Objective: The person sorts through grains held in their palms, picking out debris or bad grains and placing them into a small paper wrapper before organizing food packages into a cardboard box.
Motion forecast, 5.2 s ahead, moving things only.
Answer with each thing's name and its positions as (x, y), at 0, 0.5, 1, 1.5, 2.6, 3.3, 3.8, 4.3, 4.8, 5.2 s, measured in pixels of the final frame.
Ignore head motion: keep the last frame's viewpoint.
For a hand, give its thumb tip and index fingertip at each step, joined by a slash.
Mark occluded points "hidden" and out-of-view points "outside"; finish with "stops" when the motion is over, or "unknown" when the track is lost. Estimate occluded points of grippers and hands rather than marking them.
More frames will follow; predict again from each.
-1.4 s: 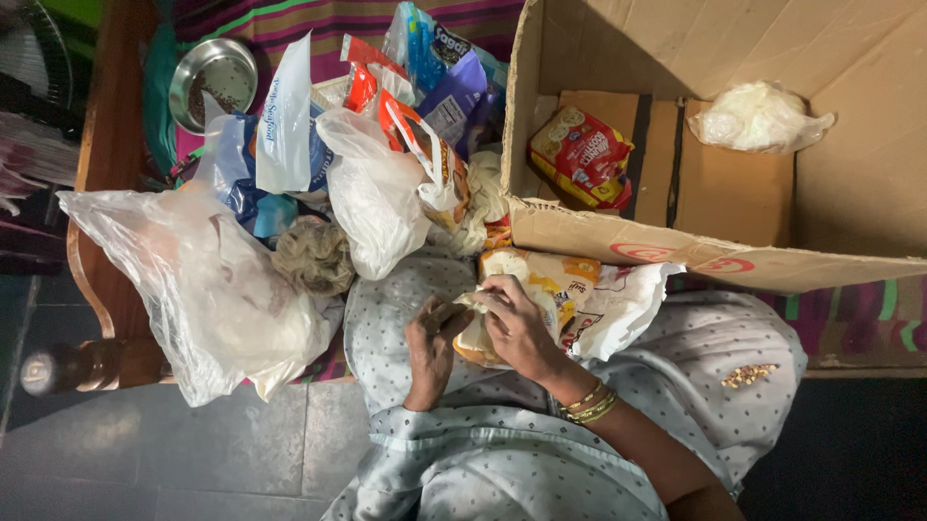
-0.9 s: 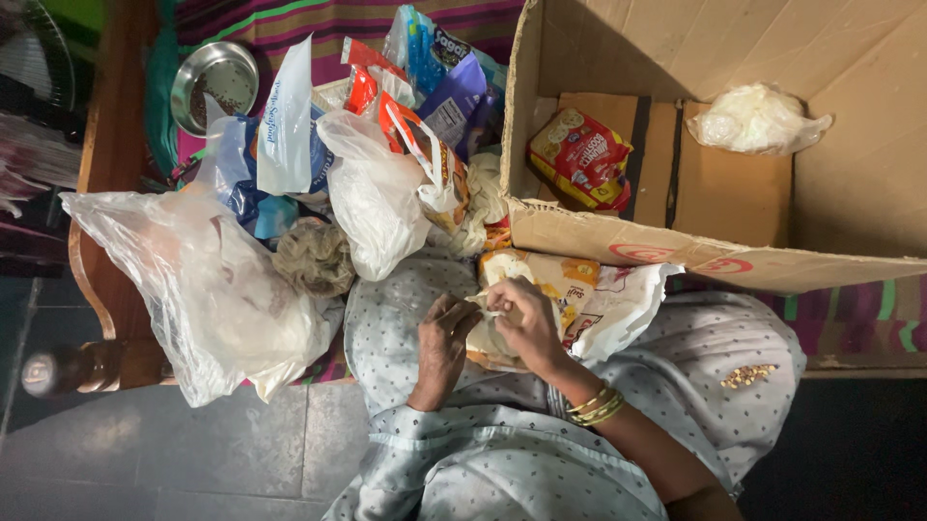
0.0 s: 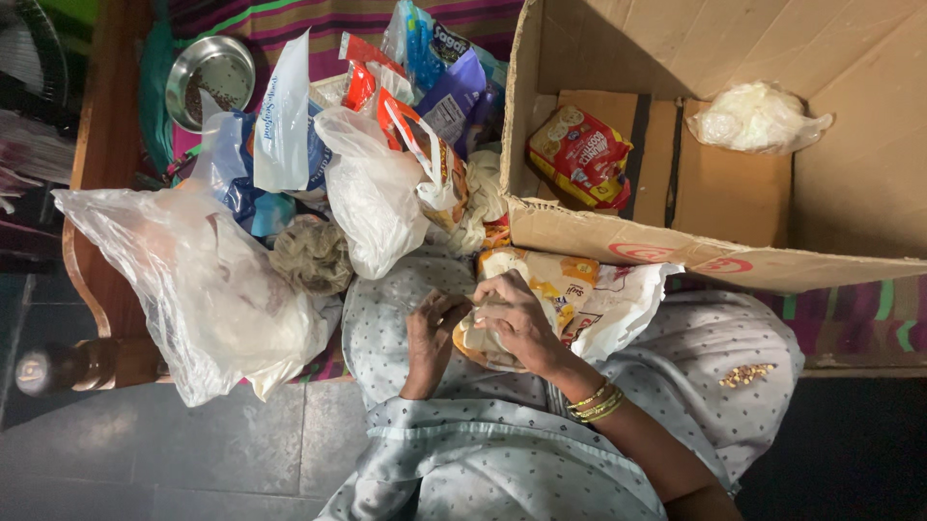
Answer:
red and yellow food packet: (581, 156) (581, 156) (581, 156) (581, 156) (581, 156) (581, 156) (581, 156) (594, 142) (735, 99) (583, 292)
small open yellow and white wrapper: (481, 337) (479, 335) (472, 320) (491, 327) (493, 326) (509, 325) (514, 323) (525, 322) (528, 328) (530, 328)
small cream plastic bundle: hidden hidden hidden hidden (460, 251) (473, 245) (477, 242) (482, 242) (484, 249) (482, 253)
left hand: (465, 310)/(466, 303) (459, 303)/(461, 297) (505, 333)/(504, 308) (496, 327)/(489, 310) (443, 271)/(436, 268) (477, 270)/(478, 267) (489, 264)/(488, 264) (499, 262)/(496, 263) (499, 266)/(497, 265) (495, 275)/(495, 270)
right hand: (484, 323)/(477, 318) (479, 328)/(483, 322) (488, 304)/(494, 300) (504, 291)/(504, 293) (521, 283)/(524, 277) (570, 276)/(571, 271) (633, 158)/(668, 161) (626, 157)/(630, 162) (800, 86)/(790, 74) (687, 212)/(668, 190)

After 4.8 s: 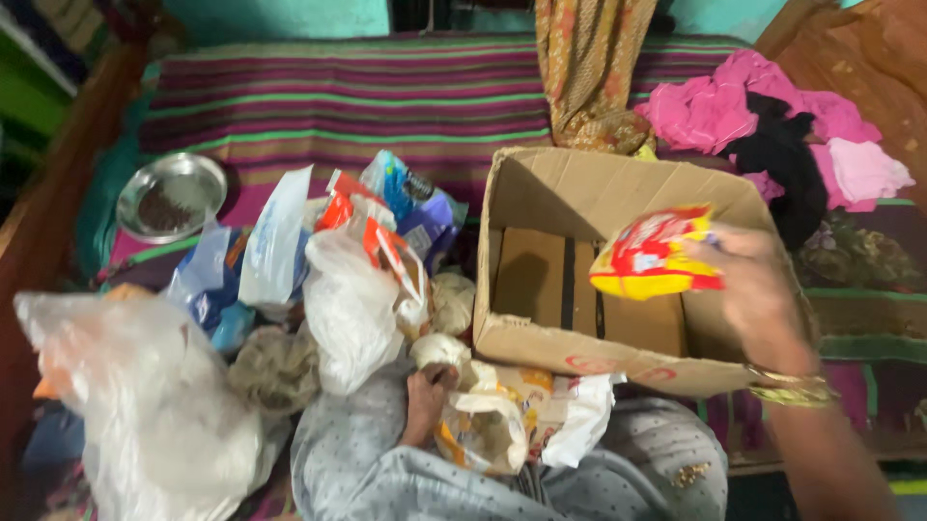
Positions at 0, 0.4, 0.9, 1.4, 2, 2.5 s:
red and yellow food packet: (656, 253) (586, 375) (413, 352) (424, 330) (413, 325) (408, 324)
left hand: (455, 370)/(451, 370) (448, 378)/(448, 374) (448, 376)/(449, 358) (455, 392)/(442, 363) (436, 358)/(419, 331) (431, 358)/(417, 331)
right hand: (687, 250)/(680, 242) (640, 323)/(624, 308) (438, 323)/(431, 319) (473, 306)/(472, 309) (651, 247)/(654, 243) (638, 279)/(642, 240)

